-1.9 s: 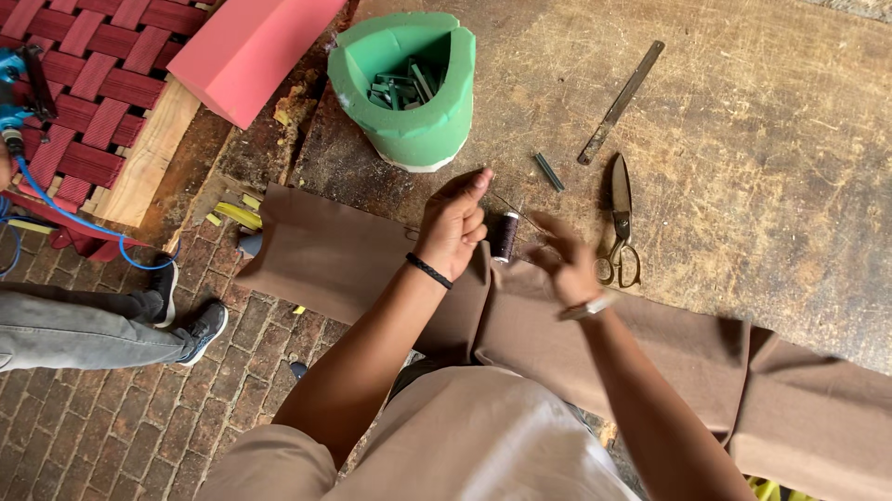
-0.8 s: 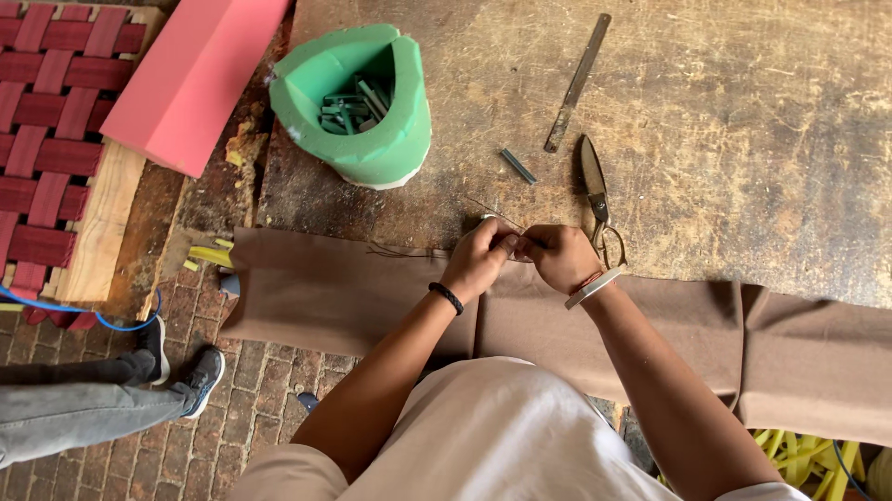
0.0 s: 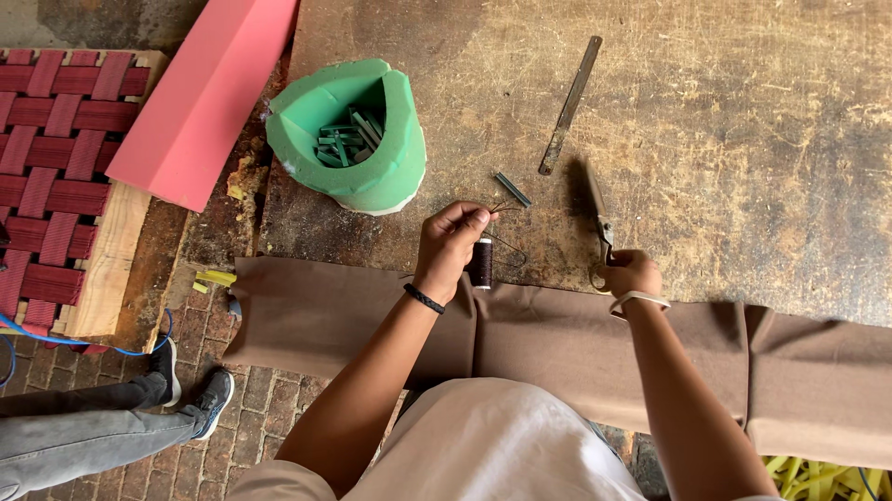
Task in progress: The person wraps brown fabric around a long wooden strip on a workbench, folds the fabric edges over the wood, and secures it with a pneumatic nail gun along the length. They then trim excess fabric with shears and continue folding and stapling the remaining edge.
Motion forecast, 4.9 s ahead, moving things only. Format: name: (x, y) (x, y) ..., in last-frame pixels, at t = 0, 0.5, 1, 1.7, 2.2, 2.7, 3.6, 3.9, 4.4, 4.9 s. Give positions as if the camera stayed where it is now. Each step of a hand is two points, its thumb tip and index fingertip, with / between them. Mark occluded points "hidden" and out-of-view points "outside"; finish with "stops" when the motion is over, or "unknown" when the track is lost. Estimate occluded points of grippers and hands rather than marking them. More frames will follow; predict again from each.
metal shears with brass handles: (604, 227) (537, 278) (516, 297) (580, 244) (618, 202) stops
spool of dark thread: (481, 262) (481, 262) (481, 262) (485, 266) (497, 168) (486, 168) stops
lengths of dark thread: (499, 210) (463, 184) (444, 191) hidden hidden (581, 236) (641, 366) (542, 352) (496, 360) (572, 308)
left hand: (484, 214)/(491, 219) (448, 192)/(455, 186) (430, 198)/(437, 193) (491, 280)/(466, 262) (517, 171)/(515, 177) (575, 231)/(570, 211) (641, 376)/(640, 372) (521, 406)/(523, 406) (485, 421)/(494, 434) (461, 440)/(448, 427)
right hand: (594, 262)/(603, 257) (568, 333)/(547, 346) (549, 355)/(535, 366) (564, 273)/(566, 289) (622, 230)/(626, 215) (648, 240)/(638, 243) (647, 372)/(640, 360) (562, 315)/(559, 309) (490, 318)/(498, 303) (603, 305)/(608, 299)

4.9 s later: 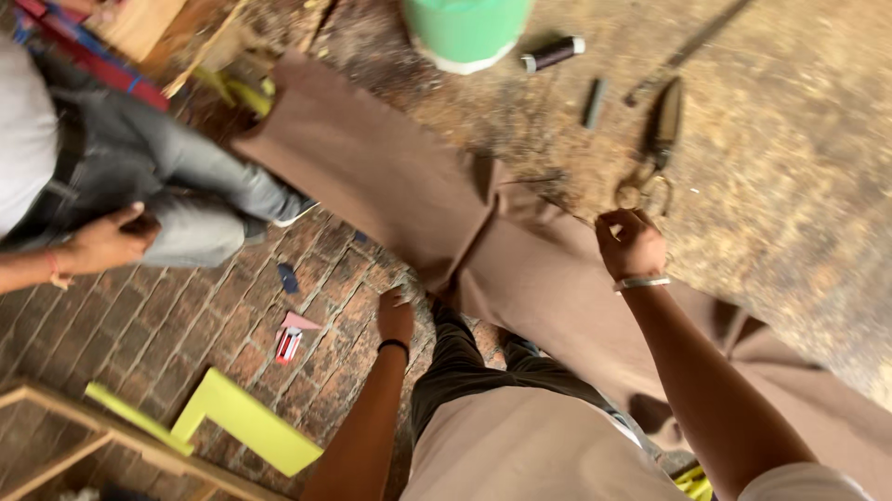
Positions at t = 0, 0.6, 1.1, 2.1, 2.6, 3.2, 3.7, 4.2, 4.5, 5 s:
lengths of dark thread: (564, 209) (631, 244) (662, 272) (730, 413) (720, 404) hidden hidden outside outside outside
left hand: (407, 297)/(400, 282) (582, 281)/(587, 275) (599, 287)/(604, 286) (758, 369)/(753, 362) (747, 355)/(749, 349) (677, 330)/(681, 319) (661, 331)/(654, 320) outside outside outside
right hand: (594, 215)/(601, 214) (676, 262)/(679, 259) (696, 282)/(696, 283) (706, 470)/(710, 458) (689, 466)/(685, 446) (698, 474)/(704, 470) (699, 454)/(697, 444) outside outside outside

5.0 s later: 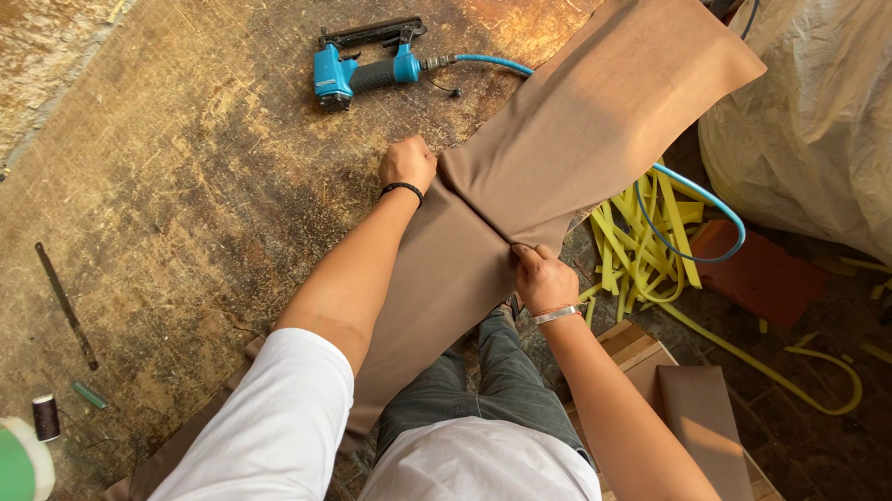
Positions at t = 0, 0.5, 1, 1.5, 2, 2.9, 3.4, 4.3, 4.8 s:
long wooden strip covered in brown fabric: (374, 348) (374, 348) (374, 348) (374, 348) (374, 348) (374, 348) (374, 348) (327, 328) (335, 329)
blue pneumatic staple gun: (362, 67) (362, 67) (350, 66) outside (770, 171) (367, 451) (357, 466) (325, 343) (315, 348)
left hand: (434, 143)/(430, 146) (390, 146)/(375, 123) (418, 256)/(401, 228) (447, 302)/(417, 222) (456, 312)/(423, 228) (215, 468)/(187, 445) outside outside/(178, 500) outside/(207, 462)
right hand: (521, 256)/(512, 241) (528, 263)/(531, 253) (379, 91)/(360, 44) outside (778, 207)/(777, 189) (351, 499)/(351, 491) (344, 493)/(349, 492) (342, 363)/(356, 336) (296, 340)/(310, 334)

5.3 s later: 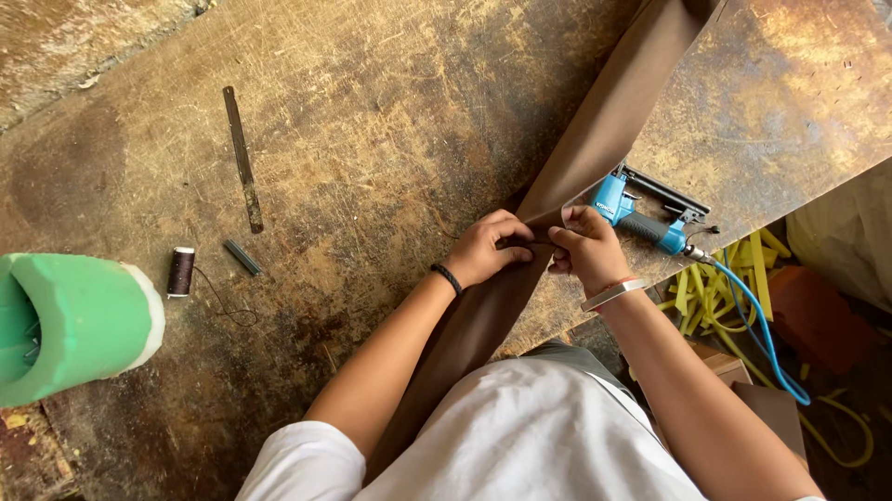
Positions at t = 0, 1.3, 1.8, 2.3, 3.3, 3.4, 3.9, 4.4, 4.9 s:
long wooden strip covered in brown fabric: (537, 237) (537, 246) (537, 248) (526, 248) (488, 231) (486, 233) (480, 228) (479, 227) (513, 208)
blue pneumatic staple gun: (641, 212) (641, 212) (641, 212) (641, 212) (644, 197) (639, 198) (538, 246) (533, 250) (653, 209)
left hand: (528, 256)/(526, 240) (542, 251)/(534, 247) (551, 245)/(545, 237) (570, 206)/(563, 131) (503, 233)/(476, 198) (503, 231)/(475, 197) (473, 229)/(472, 199) (467, 234)/(467, 196) (525, 230)/(512, 184)
right hand: (553, 228)/(559, 221) (543, 239)/(551, 254) (539, 261)/(545, 274) (554, 258)/(554, 275) (598, 223)/(636, 178) (611, 230)/(642, 173) (534, 273)/(551, 263) (534, 269)/(548, 263) (634, 234)/(650, 191)

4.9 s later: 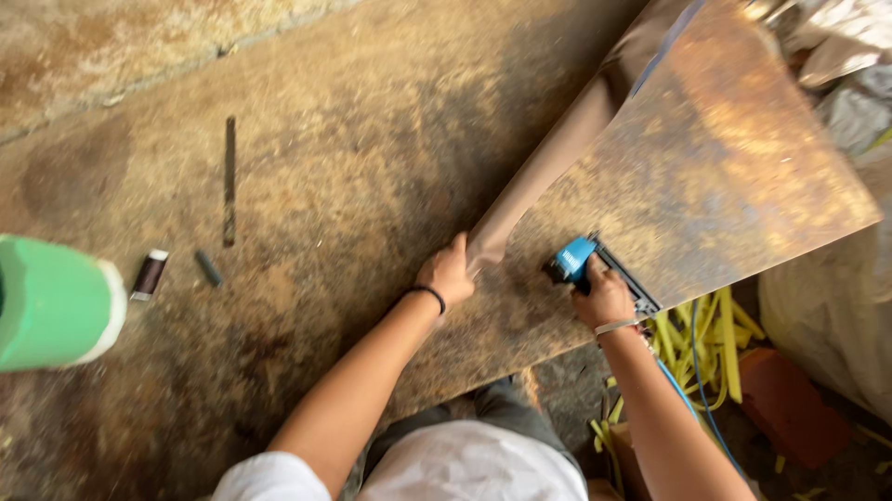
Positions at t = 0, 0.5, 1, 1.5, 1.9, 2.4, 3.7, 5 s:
long wooden strip covered in brown fabric: (477, 257) (406, 362) (456, 311) (474, 294) (475, 298) (471, 301) (482, 279) (521, 226)
blue pneumatic staple gun: (588, 269) (586, 272) (586, 272) (586, 272) (586, 272) (586, 272) (586, 272) (583, 218)
left hand: (469, 275)/(462, 232) (379, 391)/(377, 345) (517, 230)/(525, 212) (568, 204)/(566, 200) (574, 206)/(570, 201) (581, 210)/(572, 205) (611, 166)/(596, 110) (533, 192)/(520, 152)
right hand: (573, 291)/(590, 253) (575, 221)/(590, 213) (596, 199)/(607, 198) (606, 220)/(606, 225) (595, 206)/(587, 209) (587, 214)/(583, 225) (558, 206)/(558, 220) (573, 227)/(582, 214)

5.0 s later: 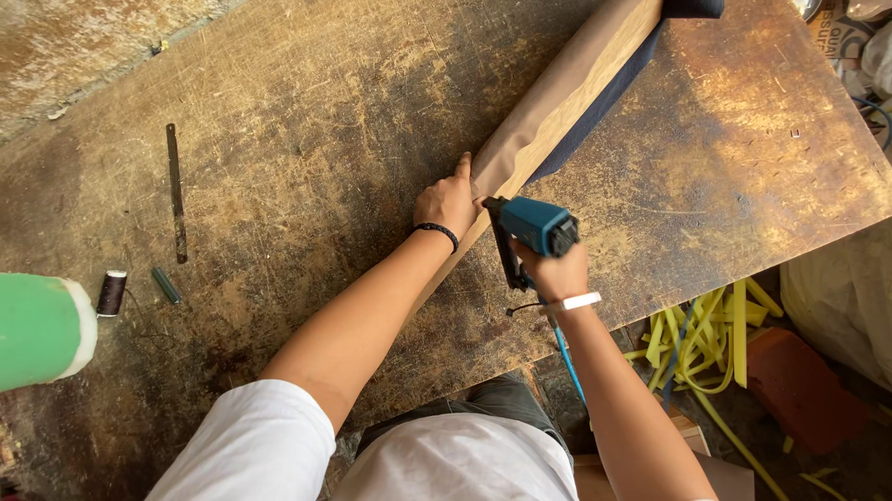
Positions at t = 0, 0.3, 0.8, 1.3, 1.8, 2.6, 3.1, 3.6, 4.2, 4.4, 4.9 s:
long wooden strip covered in brown fabric: (467, 237) (466, 236) (465, 239) (458, 231) (356, 348) (440, 209) (373, 304) (343, 351) (356, 342) (342, 347) (336, 352)
blue pneumatic staple gun: (530, 230) (518, 224) (528, 215) (590, 251) stops
left hand: (478, 198)/(463, 151) (459, 194)/(461, 151) (478, 208)/(455, 153) (445, 257)/(456, 213) (284, 450)/(274, 405) (440, 254)/(429, 227) (299, 420)/(305, 406) (308, 427)/(309, 417) (308, 417)/(307, 416) (296, 442)/(295, 429) (309, 426)/(304, 422)
right hand: (514, 244)/(528, 225) (504, 234)/(517, 227) (516, 234)/(541, 229) (476, 253)/(447, 224) (402, 298)/(379, 288) (387, 351)/(391, 326) (348, 374)/(360, 364) (309, 454)/(321, 442) (340, 424)/(346, 416) (315, 432)/(331, 418) (303, 495)/(316, 481)

